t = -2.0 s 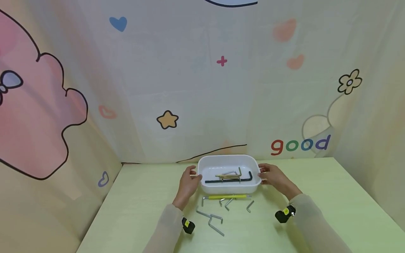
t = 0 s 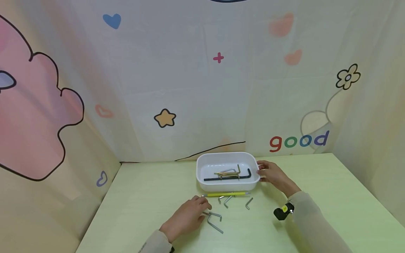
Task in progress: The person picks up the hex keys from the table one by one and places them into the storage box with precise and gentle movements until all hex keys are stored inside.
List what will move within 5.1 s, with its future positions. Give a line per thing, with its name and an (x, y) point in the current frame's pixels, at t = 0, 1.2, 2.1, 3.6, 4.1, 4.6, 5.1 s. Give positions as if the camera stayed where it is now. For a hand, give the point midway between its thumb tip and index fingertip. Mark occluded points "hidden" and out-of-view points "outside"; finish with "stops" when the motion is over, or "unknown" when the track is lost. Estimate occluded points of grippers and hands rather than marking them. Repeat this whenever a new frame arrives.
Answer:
silver hex key: (204, 213) (206, 216) (205, 215) hidden (213, 185) (216, 177) (219, 170)
left hand: (209, 207) (205, 208) (202, 206) (208, 192) (211, 183) (213, 175) (216, 168)

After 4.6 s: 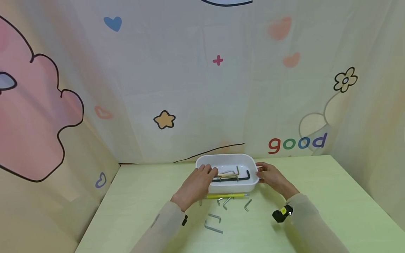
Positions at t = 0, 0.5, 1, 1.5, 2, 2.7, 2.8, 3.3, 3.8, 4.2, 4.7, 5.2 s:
silver hex key: (215, 179) (218, 171) (221, 166) (223, 165) (225, 166) hidden hidden hidden hidden (219, 173) stops
left hand: (213, 176) (215, 169) (219, 166) (223, 165) (224, 164) (226, 165) (225, 165) (224, 170) (225, 179) (223, 190) (223, 205) (220, 216)

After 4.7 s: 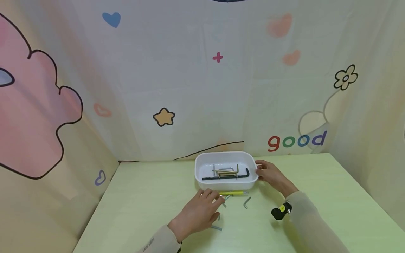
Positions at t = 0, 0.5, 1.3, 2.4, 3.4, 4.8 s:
long silver hex key: (215, 227) (215, 227) (218, 228) (217, 226) hidden (215, 186)
left hand: (222, 202) (219, 213) (216, 217) (216, 216) (213, 205) (212, 180)

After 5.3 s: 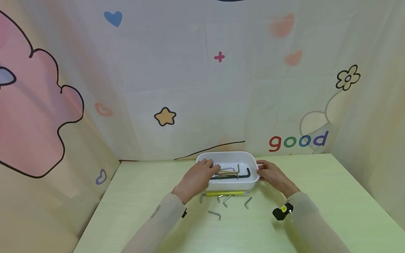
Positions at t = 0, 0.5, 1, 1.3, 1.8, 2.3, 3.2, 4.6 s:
long silver hex key: (217, 174) (218, 168) (220, 165) (222, 164) (222, 165) (222, 170) hidden hidden
left hand: (214, 170) (216, 165) (217, 164) (220, 162) (220, 164) (223, 164) (222, 166) (221, 181)

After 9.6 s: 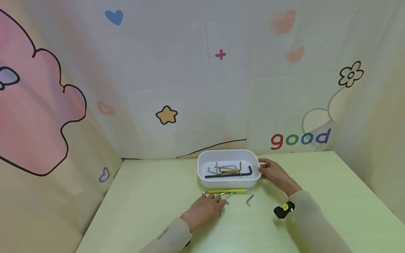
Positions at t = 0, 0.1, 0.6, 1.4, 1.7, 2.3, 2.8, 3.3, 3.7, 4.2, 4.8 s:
short silver hex key: (221, 212) (221, 211) (221, 206) (218, 192) (218, 185) (221, 173) (224, 164) (224, 163) (223, 164) (224, 165) (225, 167)
left hand: (221, 201) (222, 200) (221, 196) (217, 184) (217, 179) (218, 169) (221, 162) (222, 161) (221, 162) (223, 163) (226, 164)

